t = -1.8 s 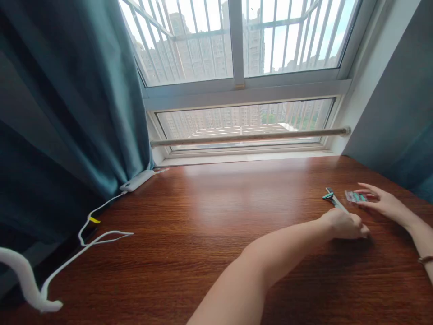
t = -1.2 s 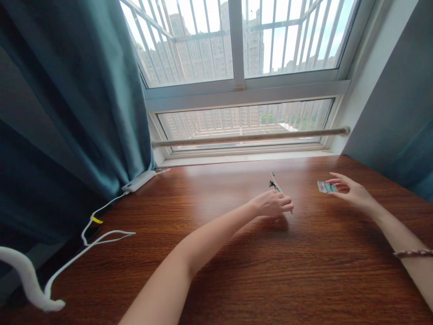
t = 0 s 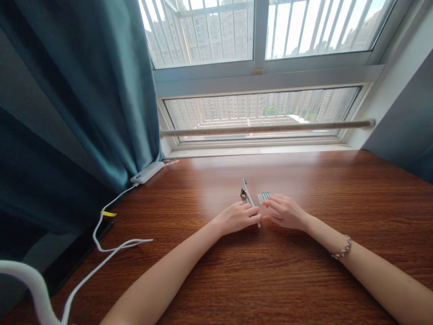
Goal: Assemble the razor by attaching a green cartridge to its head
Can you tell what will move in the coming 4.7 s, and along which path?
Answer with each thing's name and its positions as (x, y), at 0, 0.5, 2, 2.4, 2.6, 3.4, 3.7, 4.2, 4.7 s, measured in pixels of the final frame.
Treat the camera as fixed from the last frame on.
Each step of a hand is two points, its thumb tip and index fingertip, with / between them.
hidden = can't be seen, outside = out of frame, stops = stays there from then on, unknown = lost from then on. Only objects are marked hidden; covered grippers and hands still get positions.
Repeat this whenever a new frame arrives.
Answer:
grey and black razor handle: (246, 200) (248, 199) (251, 198) (251, 197) (251, 198) (252, 197) (253, 196) (265, 198) (255, 212)
white toothbrush: (251, 200) (253, 199) (257, 202) (257, 202) (257, 202) (263, 196) stops
clear pack of spare cartridges: (264, 197) (264, 197) (274, 195) (277, 193) stops
green razor cartridge: (242, 193) (244, 192) (247, 188) (247, 188) (247, 188) (249, 185) (250, 182) (269, 181) (255, 187)
left hand: (254, 219)/(259, 218) (255, 219)/(258, 217) (254, 215)/(262, 210) (254, 215)/(261, 210) (254, 215)/(259, 212) (256, 217)/(261, 211) (256, 215)/(264, 209) (260, 227)/(273, 223) (255, 204)/(265, 209)
right hand: (266, 219)/(262, 207) (260, 230)/(262, 233) (271, 198)/(278, 185) (270, 195)/(283, 181) (268, 201)/(273, 190) (262, 215)/(261, 213) (264, 209)/(262, 210) (266, 203)/(260, 201) (258, 223)/(253, 232)

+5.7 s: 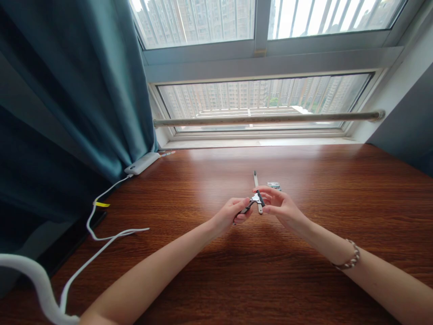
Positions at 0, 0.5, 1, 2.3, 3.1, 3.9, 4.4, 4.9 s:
grey and black razor handle: (246, 208) (246, 208) (244, 207) (237, 206) (238, 202) stops
green razor cartridge: (260, 199) (261, 199) (262, 196) (256, 202) (256, 209) (255, 211) stops
left hand: (249, 199)/(249, 216) (250, 200)/(247, 217) (245, 195)/(245, 215) (240, 190)/(235, 210) (239, 190)/(244, 196) (243, 194)/(248, 198) stops
right hand: (261, 210)/(257, 192) (262, 211)/(258, 192) (263, 206)/(259, 189) (255, 208)/(256, 197) (258, 216)/(255, 204) (256, 218)/(254, 208) (255, 220)/(253, 208) (263, 205)/(259, 196)

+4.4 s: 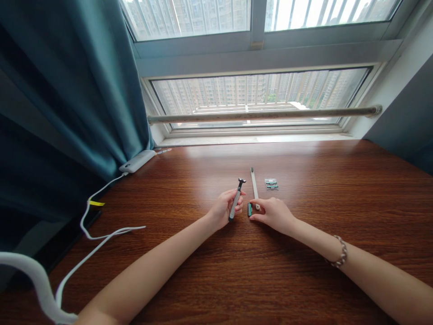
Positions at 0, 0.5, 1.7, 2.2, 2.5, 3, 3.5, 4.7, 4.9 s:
grey and black razor handle: (236, 200) (237, 199) (236, 198) (237, 202) (237, 201) (237, 199) (244, 213) (242, 211) (240, 210)
white toothbrush: (255, 189) (255, 187) (274, 195) (268, 205) (268, 206) (268, 197) (265, 203) (267, 198) (269, 197)
left hand: (239, 190)/(244, 194) (239, 190)/(243, 195) (239, 202)/(243, 196) (240, 205)/(244, 200) (239, 206)/(244, 201) (237, 204)/(242, 198) (248, 210)/(250, 209) (242, 206)/(249, 207) (242, 206)/(248, 207)
right hand: (252, 216)/(250, 205) (259, 201)/(256, 192) (286, 209)/(290, 220) (283, 216)/(290, 227) (283, 216)/(290, 226) (283, 212)/(290, 221) (280, 216)/(282, 219) (283, 211)/(285, 219) (283, 211)/(284, 219)

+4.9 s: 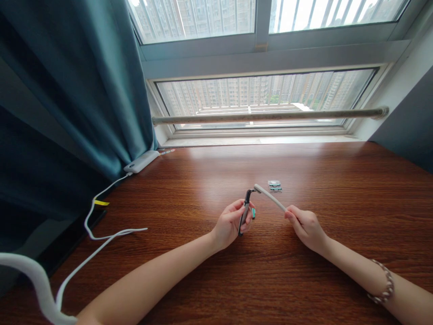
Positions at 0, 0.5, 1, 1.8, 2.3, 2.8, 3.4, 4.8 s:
grey and black razor handle: (244, 212) (244, 210) (244, 207) (239, 202) stops
left hand: (246, 208)/(252, 209) (245, 206)/(252, 207) (245, 207)/(253, 207) (244, 206)/(246, 195) (243, 204)/(245, 200) (246, 207)/(247, 204) (245, 207)/(244, 204) (239, 206)/(241, 201)

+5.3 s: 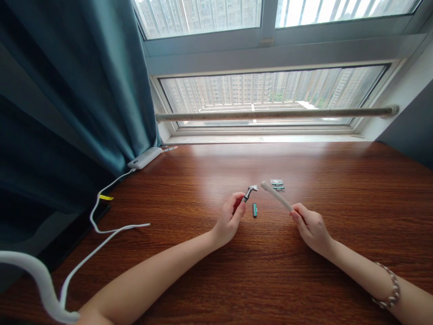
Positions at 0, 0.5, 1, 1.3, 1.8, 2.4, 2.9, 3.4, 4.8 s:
grey and black razor handle: (246, 198) (248, 204) (245, 208) (244, 208) (243, 209) (245, 206) (246, 207) (246, 204) (247, 198)
white toothbrush: (279, 199) (273, 204) (270, 204) (270, 203) (271, 203) (279, 198) (280, 198) stops
left hand: (245, 205)/(247, 200) (250, 209)/(255, 205) (247, 202)/(256, 204) (246, 200)/(255, 199) (246, 201)/(253, 200) (246, 200)/(250, 198) (247, 202)/(252, 200) (246, 201)/(251, 197) (242, 202)/(251, 196)

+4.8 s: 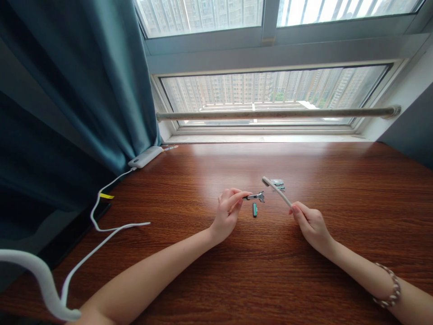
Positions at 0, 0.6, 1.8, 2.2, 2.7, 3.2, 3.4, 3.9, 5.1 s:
grey and black razor handle: (247, 198) (241, 194) (237, 186) (236, 190) (237, 190) (238, 197) stops
white toothbrush: (281, 194) (277, 197) (283, 193) (283, 193) (279, 197) (258, 199) (237, 198) (233, 208) (242, 215)
left hand: (243, 201)/(251, 195) (238, 199)/(245, 190) (239, 191)/(240, 187) (238, 194)/(235, 193) (238, 196)/(233, 194) (244, 199)/(245, 190) (243, 201)/(250, 207) (240, 197)/(241, 204) (255, 209)/(256, 216)
right hand: (292, 211)/(290, 218) (290, 214)/(290, 218) (291, 211)/(293, 215) (293, 209)/(295, 220) (288, 211)/(288, 215) (263, 212)/(263, 218) (244, 223)/(245, 229) (255, 218)/(255, 205) (252, 225)/(257, 206)

